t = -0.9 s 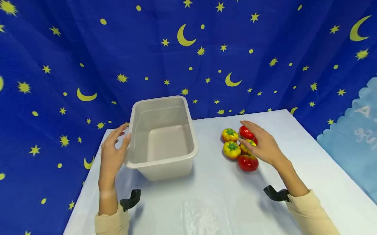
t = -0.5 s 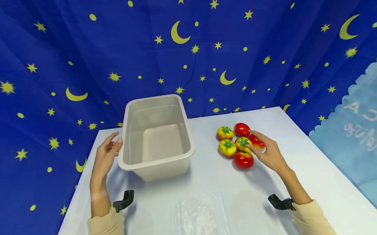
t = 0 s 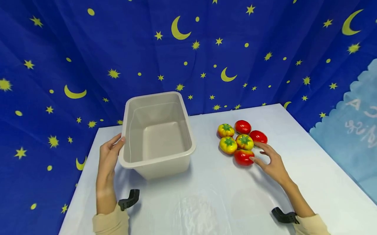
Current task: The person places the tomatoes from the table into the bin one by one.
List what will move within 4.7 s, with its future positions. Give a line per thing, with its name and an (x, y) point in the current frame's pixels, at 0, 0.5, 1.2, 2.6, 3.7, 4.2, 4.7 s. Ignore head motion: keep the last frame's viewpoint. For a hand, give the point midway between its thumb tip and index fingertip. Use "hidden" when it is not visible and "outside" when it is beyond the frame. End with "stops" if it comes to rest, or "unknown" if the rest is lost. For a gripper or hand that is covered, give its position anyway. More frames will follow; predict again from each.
red tomato: (244, 157) (244, 156) (246, 155) (203, 119) (168, 128) (168, 130) (173, 142)
right hand: (252, 151) (247, 157) (249, 157) (210, 119) (173, 126) (172, 128) (205, 124)

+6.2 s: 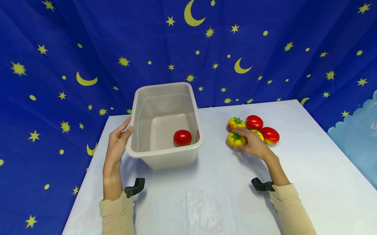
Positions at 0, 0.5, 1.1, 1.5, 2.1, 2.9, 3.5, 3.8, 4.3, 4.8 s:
yellow and red tomato: (237, 140) (235, 139) (233, 138) (232, 130) (200, 109) (182, 110) (174, 111) (175, 113) (165, 119) (165, 119)
right hand: (232, 140) (230, 141) (230, 138) (232, 130) (208, 105) (188, 107) (181, 107) (182, 108) (209, 111) (252, 119)

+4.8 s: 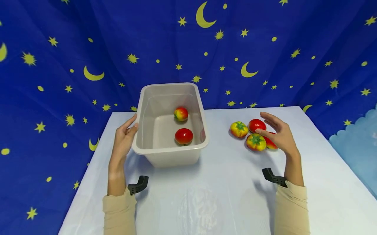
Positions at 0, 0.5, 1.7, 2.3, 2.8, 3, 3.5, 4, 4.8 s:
yellow and red tomato: (256, 142) (256, 142) (256, 142) (258, 142) (257, 142) (257, 142) (257, 142) (258, 141) (256, 134)
right hand: (257, 122) (274, 126) (260, 136) (255, 138) (254, 141) (253, 141) (252, 141) (252, 139) (253, 131)

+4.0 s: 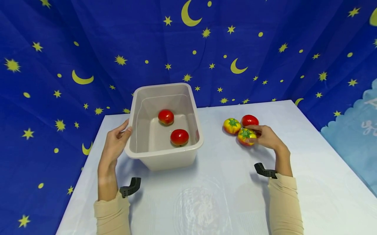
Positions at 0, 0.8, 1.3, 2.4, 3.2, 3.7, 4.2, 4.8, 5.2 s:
yellow and red tomato: (247, 136) (245, 130) (242, 126) (234, 120) (211, 109) (198, 107) (190, 108) (184, 106) (183, 107)
right hand: (245, 135) (245, 127) (242, 123) (236, 117) (214, 105) (200, 101) (190, 103) (184, 104) (183, 104)

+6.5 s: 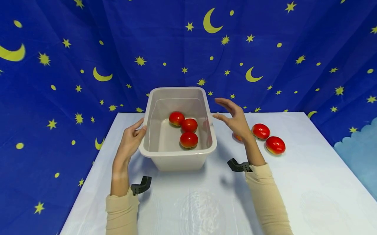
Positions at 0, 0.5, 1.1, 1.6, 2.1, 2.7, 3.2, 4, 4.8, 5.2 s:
right hand: (214, 107) (228, 113) (238, 114) (246, 115) (248, 116) (246, 119) (246, 121) (242, 125) (241, 129) (240, 130)

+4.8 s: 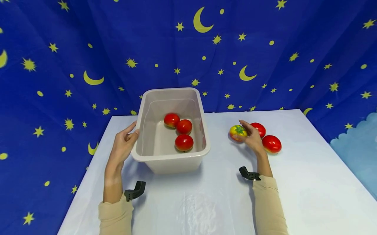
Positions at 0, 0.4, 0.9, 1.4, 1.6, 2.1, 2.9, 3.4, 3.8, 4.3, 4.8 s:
yellow and red tomato: (239, 133) (238, 133) (239, 133) (239, 132) (239, 132) (239, 132) (239, 133) (239, 133) (237, 129) (231, 121) (226, 115)
right hand: (236, 128) (235, 130) (236, 131) (236, 130) (236, 130) (237, 130) (237, 130) (237, 130) (235, 126) (229, 118) (224, 111)

